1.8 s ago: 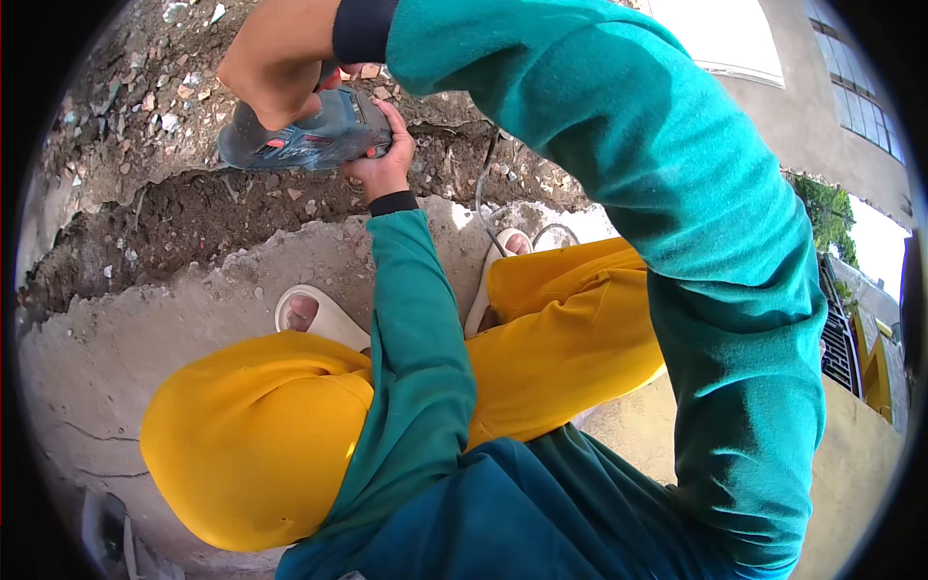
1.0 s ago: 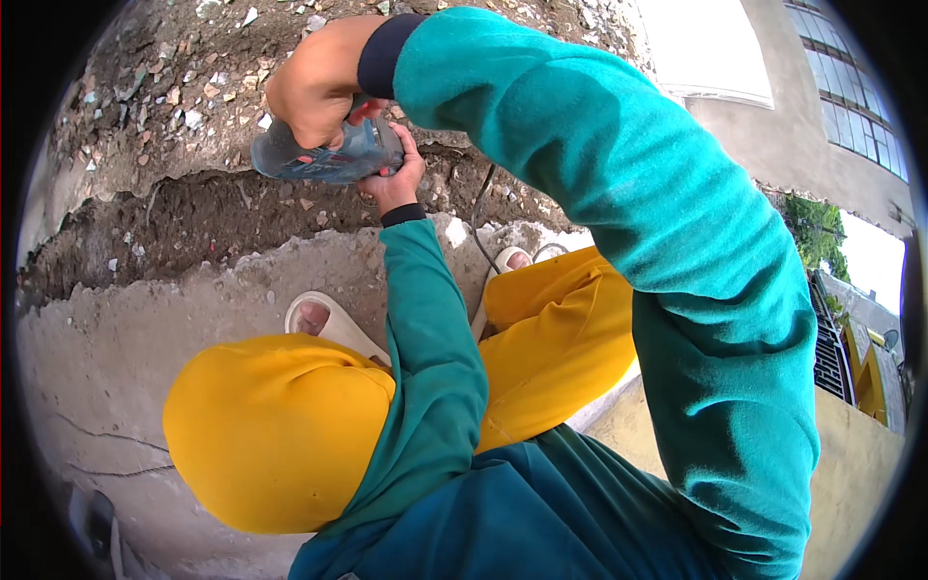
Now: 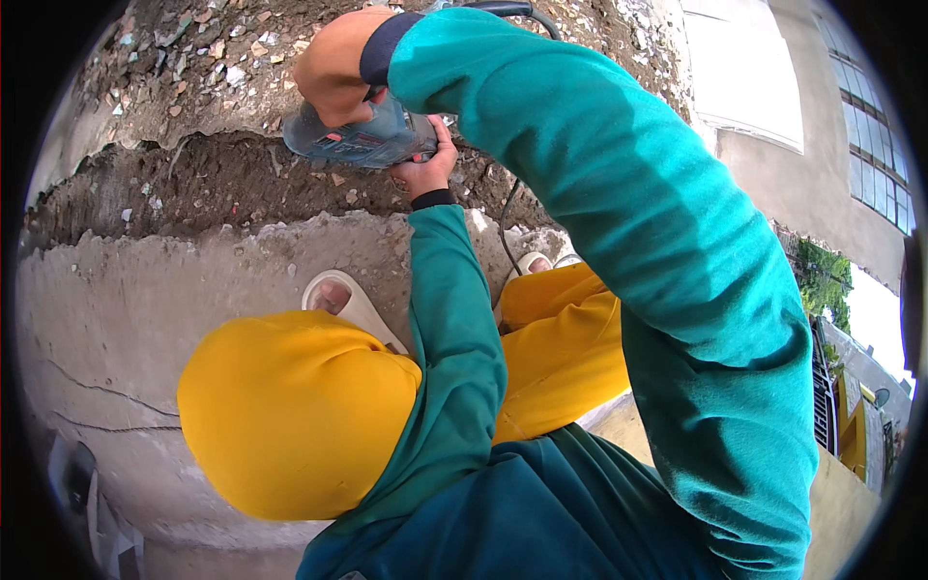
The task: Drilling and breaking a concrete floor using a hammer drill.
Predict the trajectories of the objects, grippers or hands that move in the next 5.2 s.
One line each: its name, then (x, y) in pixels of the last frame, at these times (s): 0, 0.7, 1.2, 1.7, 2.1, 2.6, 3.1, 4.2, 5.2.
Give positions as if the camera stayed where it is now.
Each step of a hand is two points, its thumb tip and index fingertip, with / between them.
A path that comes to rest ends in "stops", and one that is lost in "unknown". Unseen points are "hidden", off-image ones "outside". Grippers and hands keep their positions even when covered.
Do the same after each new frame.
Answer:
blue Bosch hammer drill: (365, 136) (414, 153) (640, 207) (588, 147) (365, 116) (370, 108) (398, 132) (568, 145) (511, 125)
left hand: (383, 150)/(410, 121) (419, 160)/(437, 139) (548, 173)/(571, 170) (486, 146)/(517, 129) (385, 131)/(414, 109) (379, 125)/(400, 102) (404, 152)/(428, 128) (453, 131)/(488, 133) (430, 138)/(461, 111)
right hand: (348, 109)/(346, 109) (457, 151)/(451, 133) (696, 270)/(695, 240) (647, 191)/(640, 129) (370, 113)/(381, 84) (361, 96)/(384, 72) (424, 136)/(438, 108) (636, 193)/(633, 147) (579, 146)/(575, 112)

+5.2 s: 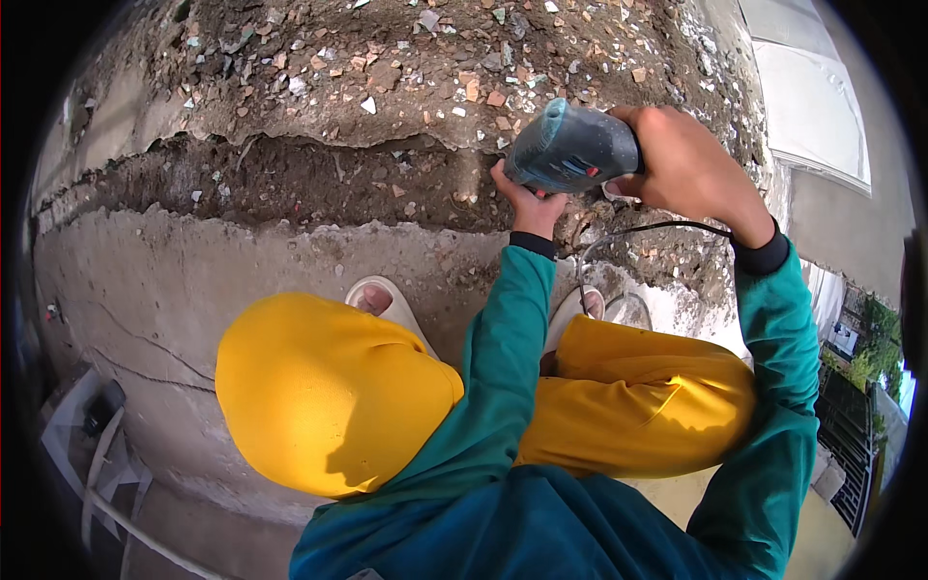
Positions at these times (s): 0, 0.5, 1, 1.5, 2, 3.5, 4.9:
blue Bosch hammer drill: (568, 149) (481, 148) (566, 209) (706, 184) (654, 229) (637, 239) (700, 265)
left hand: (495, 158)/(527, 134) (463, 171)/(486, 144) (507, 192)/(537, 173) (585, 173)/(623, 161) (570, 189)/(596, 192) (553, 198)/(596, 196) (631, 207)/(652, 216)
right hand: (627, 172)/(623, 135) (530, 148)/(525, 128) (639, 248)/(611, 183) (817, 230)/(786, 147) (695, 277)/(700, 239) (694, 286)/(692, 233) (747, 324)/(752, 292)

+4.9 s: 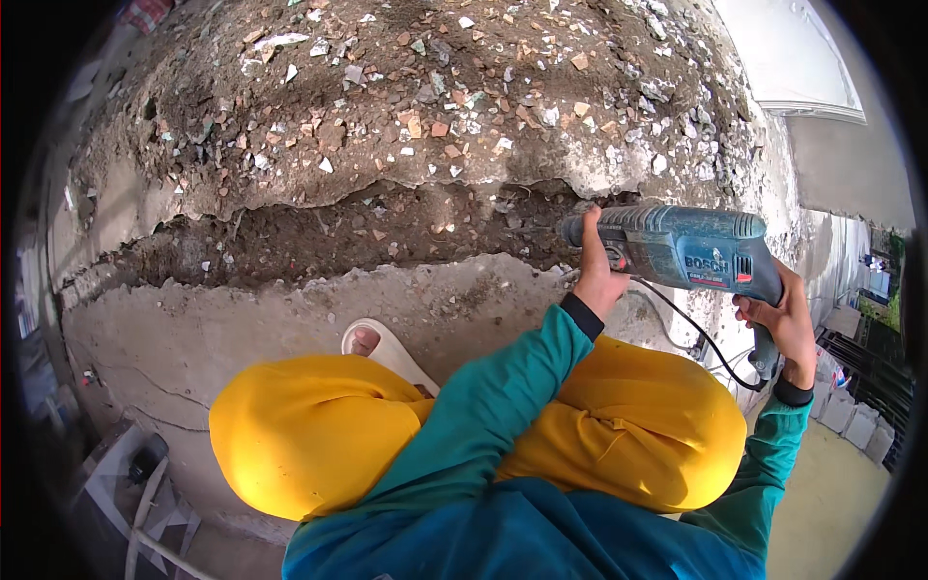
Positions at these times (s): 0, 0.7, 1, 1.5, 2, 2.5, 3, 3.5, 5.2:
blue Bosch hammer drill: (679, 248) (660, 277) (655, 248) (660, 227) (637, 269) (788, 304) (696, 251) (705, 314) (748, 250)
left hand: (593, 203)/(619, 207) (580, 234)/(604, 243) (584, 212)/(609, 219) (587, 195)/(606, 205) (562, 218)/(592, 223) (721, 241)/(737, 256) (626, 221)/(645, 230) (643, 257)/(664, 267) (679, 225)/(695, 238)
right hand: (741, 304)/(744, 264) (718, 327)/(713, 290) (708, 283)/(709, 254) (700, 253)/(701, 251) (677, 313)/(679, 289) (828, 365)/(848, 324) (738, 300)/(736, 280) (734, 368)/(746, 329) (780, 276)/(786, 263)

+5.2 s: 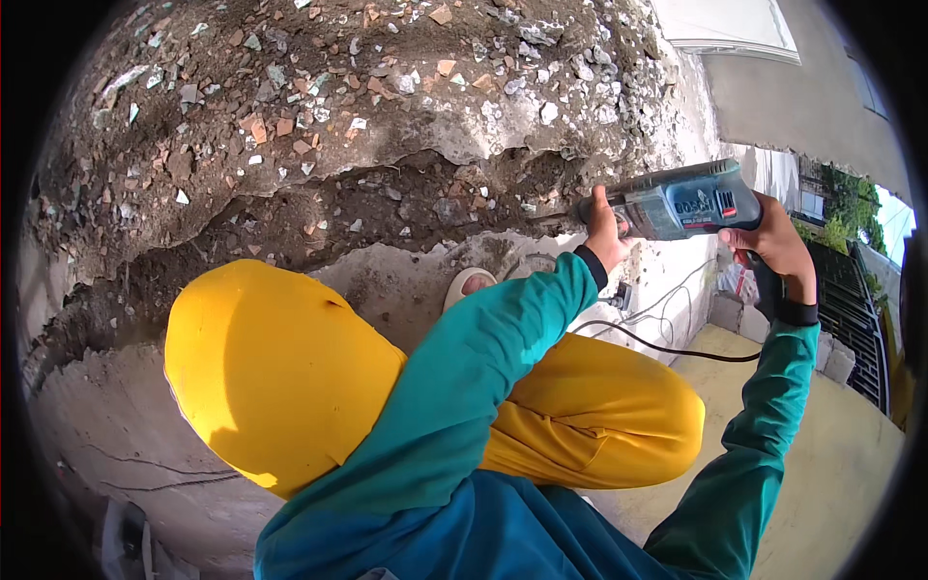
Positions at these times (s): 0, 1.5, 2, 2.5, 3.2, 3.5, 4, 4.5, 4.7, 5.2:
blue Bosch hammer drill: (679, 203) (716, 341) (687, 181) (672, 163) (671, 198) (656, 154) (662, 255) (637, 274) (626, 270) (708, 251)
left hand: (596, 180)/(617, 192) (691, 263)/(672, 288) (648, 158)/(643, 192) (647, 158)/(634, 183) (645, 170)/(631, 188) (606, 168)/(593, 187) (631, 224)/(608, 241) (613, 232)/(600, 253) (603, 235)/(590, 248) (680, 205)/(672, 218)
right hand: (719, 234)/(726, 219) (755, 395)/(746, 375) (731, 211)/(721, 213) (703, 180)/(700, 189) (707, 236)/(699, 241) (701, 171)/(692, 183) (728, 284)/(695, 311) (676, 299)/(670, 308) (671, 279)/(653, 306) (742, 257)/(728, 275)

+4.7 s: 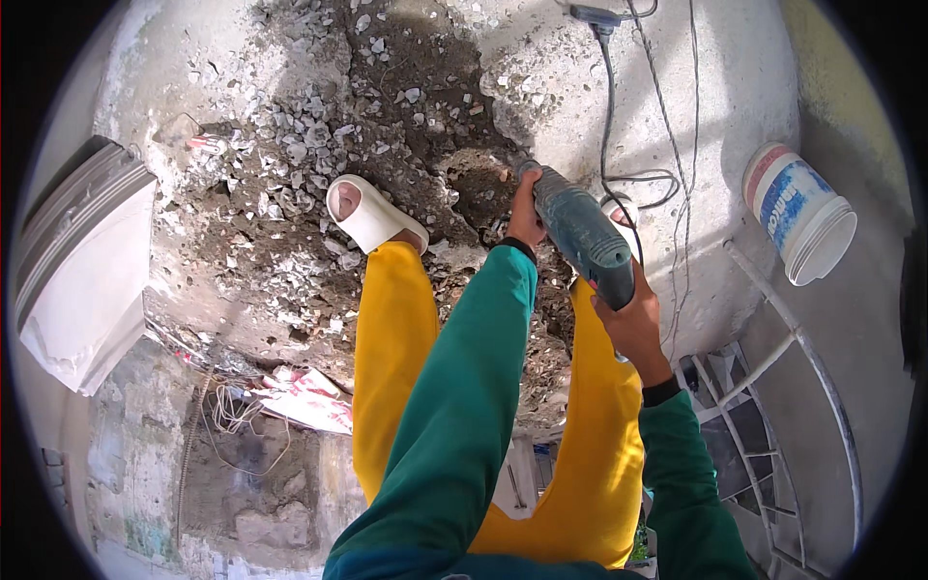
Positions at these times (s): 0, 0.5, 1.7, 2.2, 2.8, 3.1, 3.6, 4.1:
blue Bosch hammer drill: (583, 232) (512, 106) (525, 187) (487, 182) (634, 309) outside outside (470, 26)
left hand: (532, 169)/(551, 175) (421, 93)/(449, 82) (434, 175)/(481, 140) (399, 144)/(462, 109) (429, 112)/(549, 77) (402, 6)/outside (299, 20)/outside (401, 62)/(430, 36)
right hand: (595, 296)/(623, 249) (525, 162)/(562, 85) (654, 238)/(584, 148) (633, 281)/(562, 151) unknown

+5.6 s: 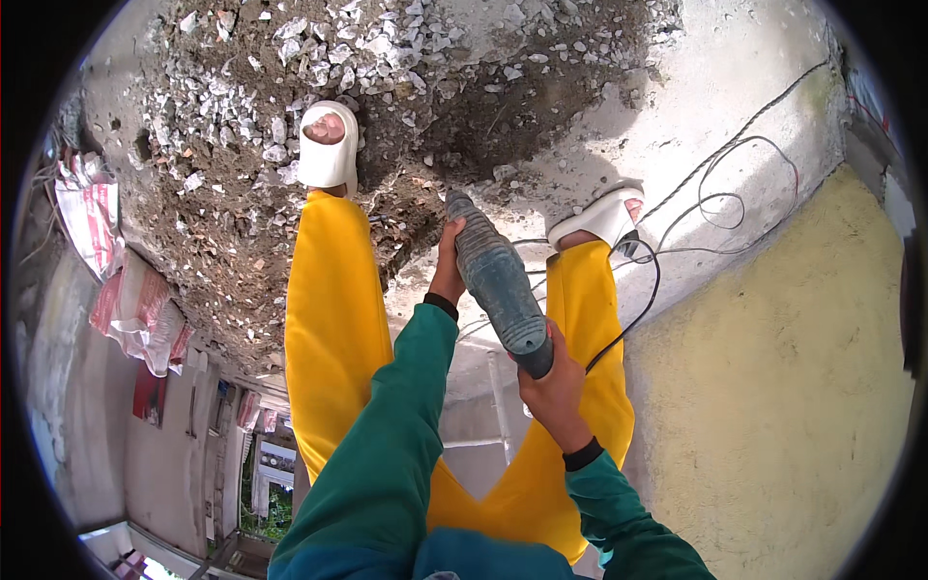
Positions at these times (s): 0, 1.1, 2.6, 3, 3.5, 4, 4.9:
blue Bosch hammer drill: (499, 281) (545, 187) (575, 227) (673, 258) (662, 233) (604, 233) (657, 223)
left hand: (458, 214)/(479, 216) (510, 156)/(512, 139) (528, 138)/(567, 148) (617, 160)/(633, 174) (615, 142)/(617, 154) (597, 167)/(593, 175) (636, 149)/(640, 163)
right hand: (522, 356)/(546, 308) (555, 236)/(582, 200) (598, 315)/(645, 254) (672, 349)/(711, 311) (660, 281)/(680, 262) (604, 298)/(630, 276) (663, 274)/(680, 256)

